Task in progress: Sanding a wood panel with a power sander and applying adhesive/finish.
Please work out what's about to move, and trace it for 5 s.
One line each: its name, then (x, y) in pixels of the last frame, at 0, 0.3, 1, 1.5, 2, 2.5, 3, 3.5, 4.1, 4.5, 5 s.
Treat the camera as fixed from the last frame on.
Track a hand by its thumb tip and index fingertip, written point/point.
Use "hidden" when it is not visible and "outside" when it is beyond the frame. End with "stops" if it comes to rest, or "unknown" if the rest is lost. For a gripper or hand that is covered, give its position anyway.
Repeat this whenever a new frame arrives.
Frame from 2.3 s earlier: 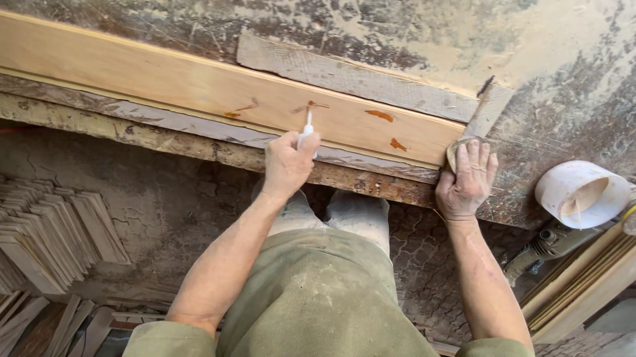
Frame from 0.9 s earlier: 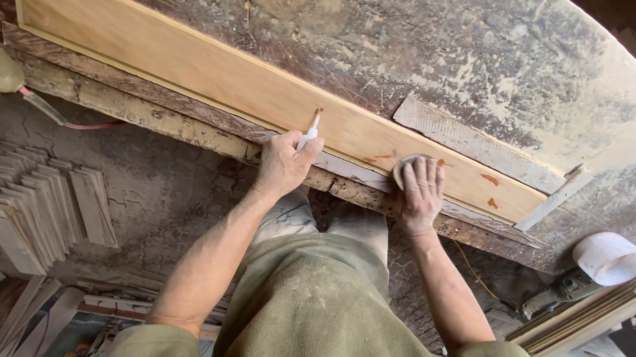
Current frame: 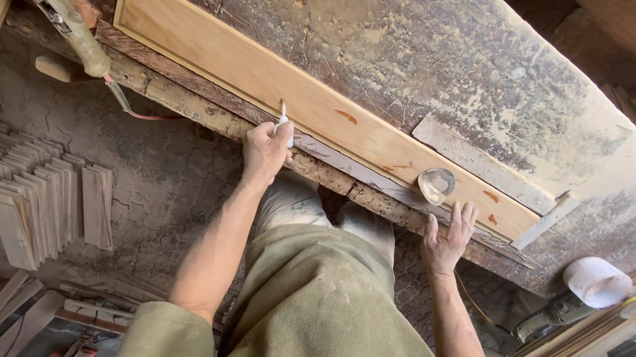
small white glue bottle: (284, 130) (294, 143) (337, 196) (351, 173) (317, 150) (330, 135) (265, 130) (232, 127) (176, 104) (252, 93) (267, 94)
round sandpaper disc: (436, 184) (436, 184) (436, 184) (436, 184) (436, 184) (432, 177) (337, 118) (406, 163) (208, 61) (371, 142) (372, 142)
left hand: (290, 122)/(287, 138) (297, 140)/(298, 147) (348, 196)/(340, 201) (363, 175)/(349, 182) (325, 156)/(313, 158) (339, 135)/(325, 148) (273, 133)/(269, 140) (237, 127)/(236, 138) (182, 101)/(182, 116) (260, 91)/(255, 108) (274, 92)/(271, 108)
right hand: (430, 218)/(457, 203) (478, 248)/(500, 242) (568, 257)/(569, 256) (569, 260)/(565, 260) (401, 176)/(423, 164) (425, 190)/(435, 171) (333, 136)/(322, 105) (393, 163)/(401, 147) (203, 96)/(189, 57) (360, 151)/(365, 133) (359, 150)/(366, 132)

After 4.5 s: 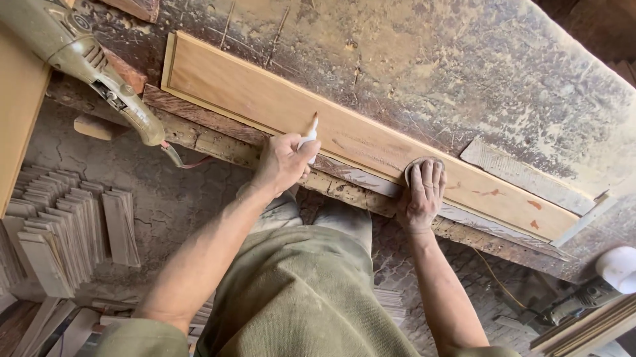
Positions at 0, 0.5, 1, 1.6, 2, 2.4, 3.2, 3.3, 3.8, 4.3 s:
small white glue bottle: (309, 144) (328, 144) (331, 172) (243, 210) (289, 204) (370, 224) (554, 288) (561, 291) (535, 329) (439, 346)
round sandpaper disc: (422, 173) (423, 172) (422, 173) (265, 100) (466, 189) (370, 159) (506, 217) (533, 221) (457, 211) (524, 265)
left hand: (318, 143)/(311, 157) (332, 143)/(327, 154) (335, 172)/(328, 180) (256, 206)/(254, 211) (282, 198)/(277, 204) (321, 201)/(315, 200) (472, 257)/(458, 256) (478, 258)/(464, 257) (459, 282)/(444, 282) (400, 297)/(388, 296)
right hand: (412, 182)/(416, 164) (411, 181)/(417, 163) (410, 181)/(415, 163) (266, 128)/(251, 96) (438, 185)/(450, 172) (359, 182)/(369, 154) (501, 228)/(515, 213) (527, 229)/(529, 218) (446, 223)/(457, 208) (525, 280)/(532, 269)

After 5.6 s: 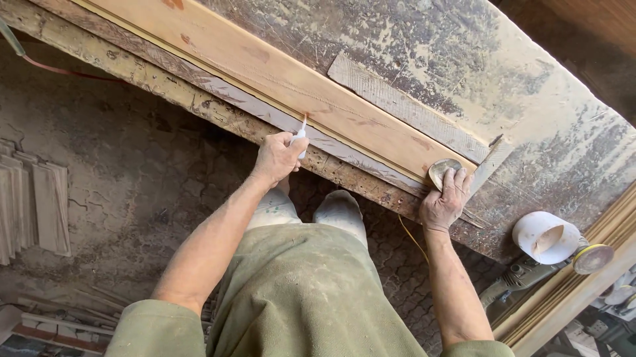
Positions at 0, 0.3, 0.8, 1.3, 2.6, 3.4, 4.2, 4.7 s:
small white glue bottle: (299, 142) (301, 142) (316, 161) (441, 232) (498, 235) stops
round sandpaper disc: (445, 174) (446, 174) (491, 202) (505, 207) stops
power sander with yellow-rimmed pad: (529, 272) (529, 272) (529, 272) (529, 272) hidden (277, 189) (405, 207) (410, 208)
left hand: (307, 140)/(303, 151) (308, 141)/(302, 153) (326, 170)/(319, 166) (419, 253)/(424, 234) (386, 274)/(379, 247) (258, 238)/(251, 235) (373, 235)/(354, 227) (372, 235)/(351, 228)
right hand: (442, 190)/(449, 169) (443, 189)/(450, 169) (469, 210)/(504, 206) (443, 236)/(457, 230) unknown

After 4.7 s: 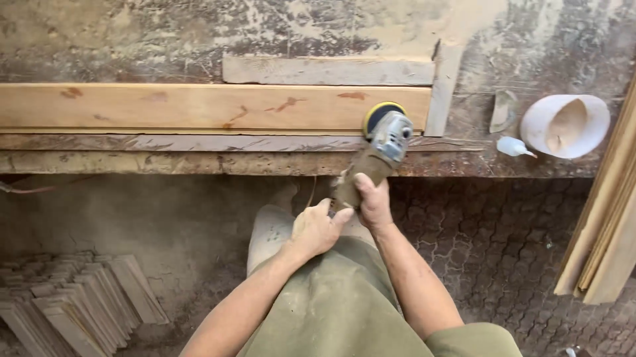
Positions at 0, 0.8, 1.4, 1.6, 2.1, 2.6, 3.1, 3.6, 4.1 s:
power sander with yellow-rimmed pad: (372, 167) (388, 150) (129, 144) (18, 150) (69, 148) outside (204, 155) (371, 149) (222, 159)
left hand: (343, 211)/(327, 212) (362, 197)/(341, 198) (132, 198)/(144, 203) (57, 197)/(81, 209) (70, 200)/(87, 209) (17, 204)/(47, 219) (204, 205)/(208, 204) (346, 187)/(322, 184) (230, 206)/(232, 210)
right hand: (350, 178)/(344, 169) (371, 162)/(363, 153) (114, 163)/(127, 156) outside/(7, 155) (43, 166)/(62, 158) outside (188, 170)/(202, 149) (366, 150)/(362, 139) (211, 172)/(220, 154)

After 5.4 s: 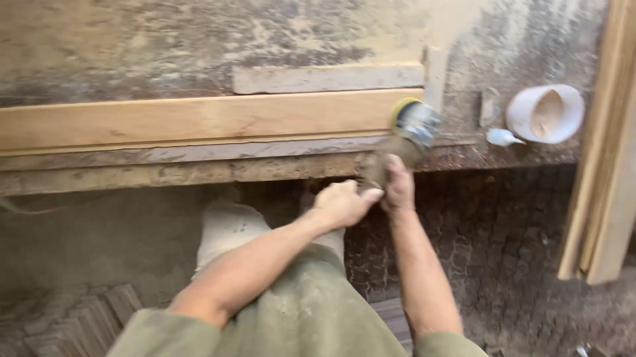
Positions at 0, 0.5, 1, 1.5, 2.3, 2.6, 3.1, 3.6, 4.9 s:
power sander with yellow-rimmed pad: (399, 151) (252, 172) (161, 191) (288, 168) (98, 187) (103, 182) outside outside (16, 196)
left hand: (375, 192)/(353, 197) (240, 220)/(230, 224) (171, 236)/(181, 239) (266, 215)/(255, 218) (89, 234)/(111, 233) (97, 233)/(109, 238) (15, 235)/(51, 245) (32, 234)/(64, 245) (44, 243)/(70, 259)
right hand: (383, 159)/(372, 156) (239, 185)/(242, 175) (145, 208)/(159, 183) (279, 180)/(279, 169) (84, 203)/(99, 186) (80, 199)/(93, 190) outside outside outside/(9, 188)

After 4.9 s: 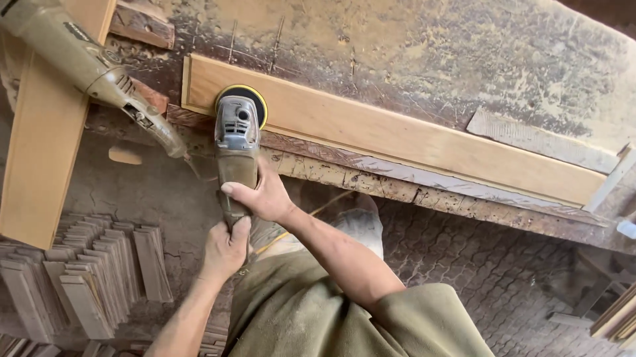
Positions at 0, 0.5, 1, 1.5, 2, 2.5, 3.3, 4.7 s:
power sander with yellow-rimmed pad: (237, 167) (257, 160) (319, 170) (575, 214) (442, 194) (406, 200) (533, 206) (613, 220)
left hand: (249, 221)/(250, 236) (255, 214)/(252, 227) (318, 220)/(305, 223) (554, 252)/(506, 245) (427, 242)/(397, 237) (401, 246)/(377, 242) (512, 246)/(469, 235) (536, 271)/(520, 246)
right hand: (233, 191)/(242, 160) (241, 184)/(244, 166) (319, 192)/(321, 165) (555, 218)/(538, 209) (436, 212)/(424, 198) (407, 220)/(400, 200) (529, 211)/(508, 196) (602, 229)/(620, 206)

